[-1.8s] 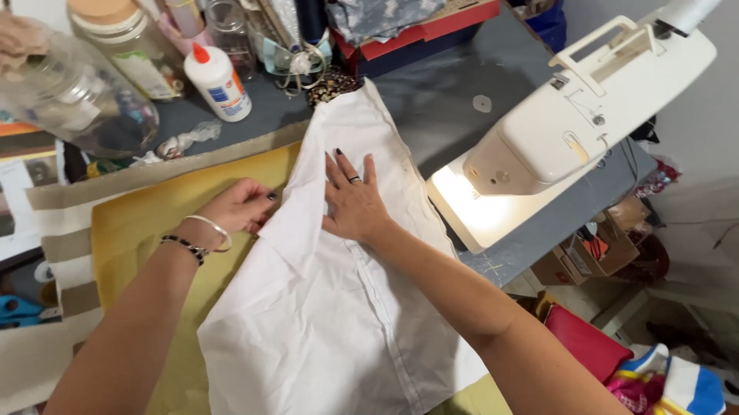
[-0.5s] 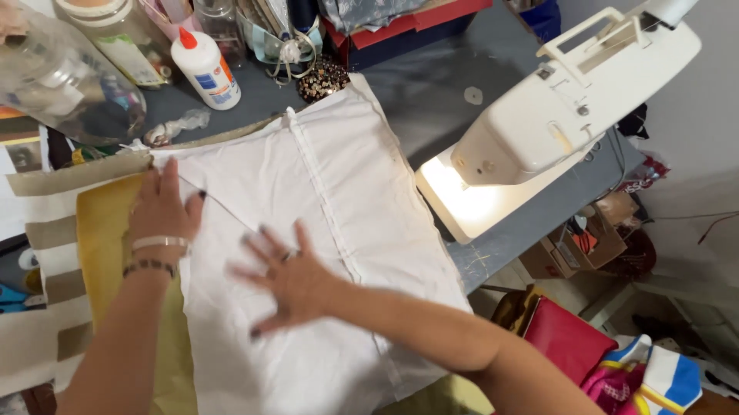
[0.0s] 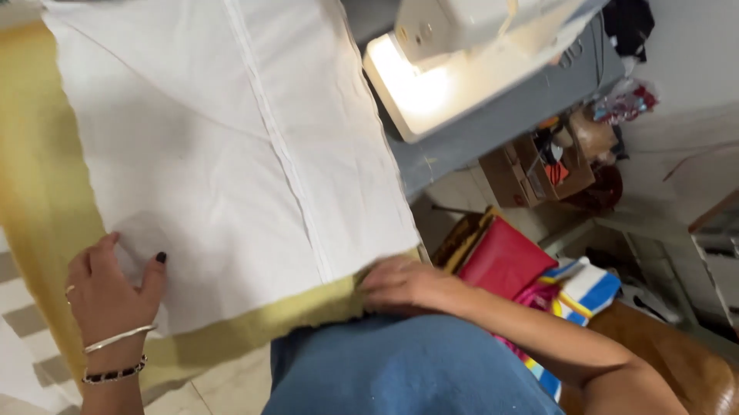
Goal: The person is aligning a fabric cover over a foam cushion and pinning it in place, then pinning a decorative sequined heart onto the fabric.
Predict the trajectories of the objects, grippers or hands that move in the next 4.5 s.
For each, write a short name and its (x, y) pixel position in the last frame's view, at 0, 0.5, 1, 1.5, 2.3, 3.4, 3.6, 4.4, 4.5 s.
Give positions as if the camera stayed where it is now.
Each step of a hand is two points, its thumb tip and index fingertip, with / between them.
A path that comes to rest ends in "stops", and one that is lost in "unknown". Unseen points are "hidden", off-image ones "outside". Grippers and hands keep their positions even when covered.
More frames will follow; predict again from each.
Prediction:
white fabric cushion cover: (237, 150) (251, 168) (262, 182) (274, 165) (278, 171) (278, 160) (278, 160) (259, 133) (265, 145)
left hand: (156, 264)/(114, 236) (128, 285)/(103, 282) (326, 309)/(340, 304) (343, 294)/(349, 292) (391, 274)/(394, 262) (426, 236)/(428, 227) (444, 219)/(440, 221) (360, 283)/(365, 263) (379, 291)/(371, 259)
right hand: (373, 309)/(359, 303) (425, 249)/(416, 222) (438, 289)/(418, 244) (395, 278)/(392, 285) (400, 266)/(397, 268) (433, 242)/(429, 267) (435, 241)/(438, 273) (394, 265)/(392, 265) (398, 264)/(393, 276)

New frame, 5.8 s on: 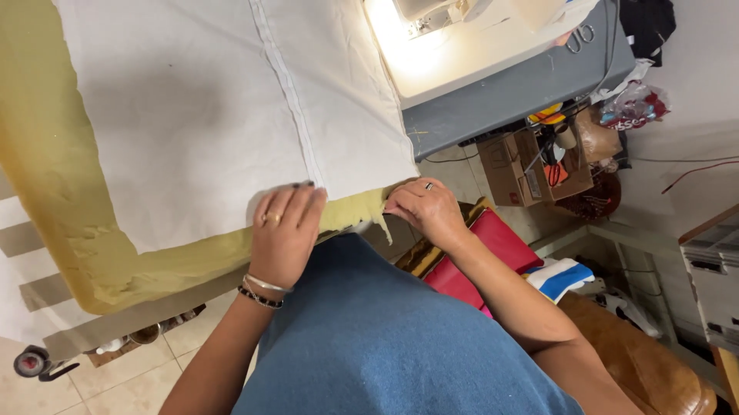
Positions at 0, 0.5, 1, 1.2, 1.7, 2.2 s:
white fabric cushion cover: (237, 81) (244, 82) (230, 63) (226, 66) (226, 90) (235, 104)
left hand: (317, 206)/(323, 190) (198, 230)/(203, 226) (152, 276)/(169, 263) (146, 269)/(154, 261) (148, 268)/(162, 257) (152, 269)/(161, 272)
right hand: (382, 207)/(392, 207) (385, 210)/(392, 209) (383, 211)/(393, 212) (383, 212)/(390, 213) (400, 180)/(387, 163) (404, 194)/(398, 185)

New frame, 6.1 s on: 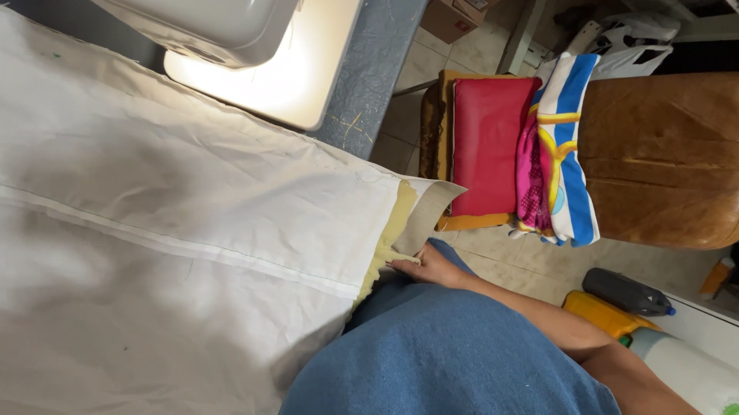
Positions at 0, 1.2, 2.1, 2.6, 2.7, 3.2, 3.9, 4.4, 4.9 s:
white fabric cushion cover: (127, 277) (122, 283) (117, 327) (173, 337) (174, 342) (197, 329) (207, 333) (203, 340) (186, 337)
right hand: (391, 268)/(384, 253) (421, 191)/(416, 182) (376, 213)/(368, 216) (389, 231)/(373, 241) (384, 243)/(367, 255) (381, 263)/(364, 276) (386, 282)/(386, 275) (359, 277)/(365, 265) (365, 273)/(372, 264)

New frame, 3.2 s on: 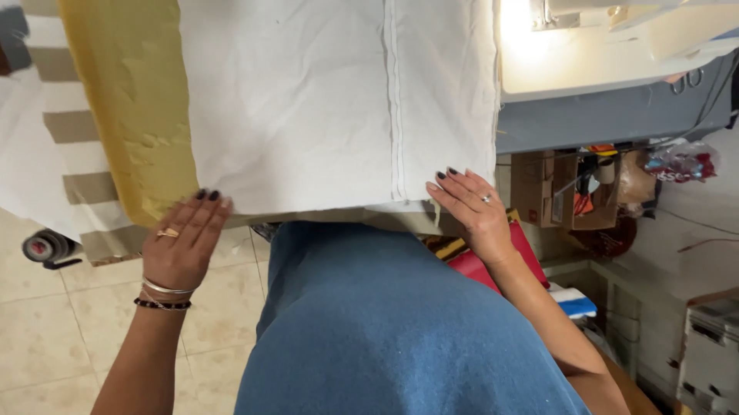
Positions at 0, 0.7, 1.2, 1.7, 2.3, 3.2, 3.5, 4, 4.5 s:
white fabric cushion cover: (335, 69) (325, 83) (334, 76) (345, 57) (392, 63) (395, 43) (420, 39) (436, 39) (415, 38)
left hand: (221, 222)/(231, 207) (350, 220)/(349, 220) (361, 199)/(349, 197) (393, 203)/(386, 199) (482, 194)/(485, 190) (492, 195)/(493, 196) (491, 194)/(494, 196) (494, 191)/(499, 186) (501, 194)/(493, 195)
right hand: (445, 202)/(427, 194) (428, 217)/(429, 215) (429, 188)/(436, 190) (436, 191)/(441, 195) (535, 208)/(535, 194) (520, 213)/(512, 195) (482, 225)/(503, 188) (503, 208)/(507, 202) (494, 196)/(495, 193)

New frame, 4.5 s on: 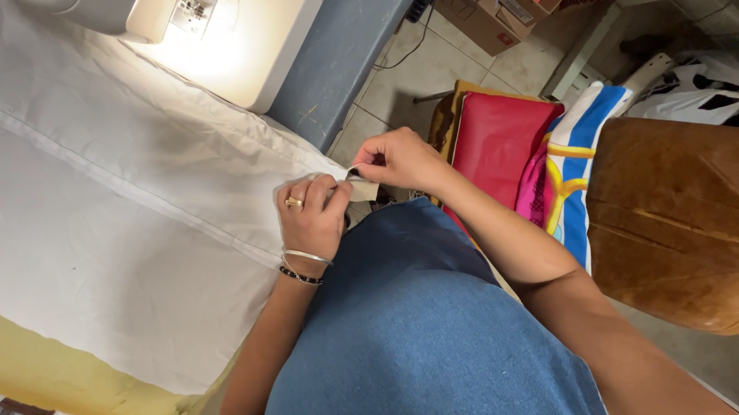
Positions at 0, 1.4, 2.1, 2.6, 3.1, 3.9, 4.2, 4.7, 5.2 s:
white fabric cushion cover: (110, 207) (118, 211) (123, 199) (119, 208) (125, 199) (120, 202) (125, 203) (121, 206) (123, 213)
left hand: (345, 187)/(347, 188) (342, 188)/(336, 176) (343, 183)/(343, 178) (345, 178)/(340, 175) (348, 182)/(348, 186) (342, 181)/(338, 162) (344, 183)/(337, 166) stops

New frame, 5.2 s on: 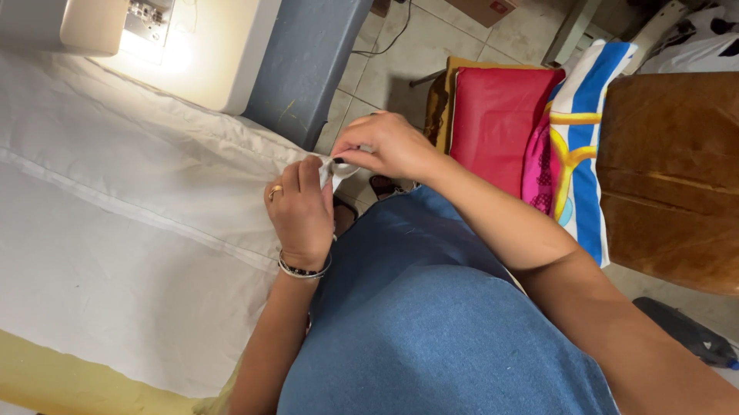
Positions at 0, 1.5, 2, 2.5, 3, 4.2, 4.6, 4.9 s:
white fabric cushion cover: (104, 225) (148, 264) (143, 251) (122, 233) (105, 216) (106, 230) (96, 248) (107, 259)
left hand: (328, 175)/(317, 161) (302, 170)/(308, 175) (316, 170)/(316, 177) (322, 173)/(320, 172) (324, 171)/(321, 171) (316, 198)/(305, 173) (315, 213)/(305, 199) (310, 208)/(303, 209)
right hand: (336, 157)/(337, 159) (328, 167)/(331, 168) (353, 171)/(343, 149) (333, 172)/(329, 162) (336, 173)/(334, 160) (321, 174)/(316, 166) (313, 183)/(319, 179) (313, 193)/(319, 182)

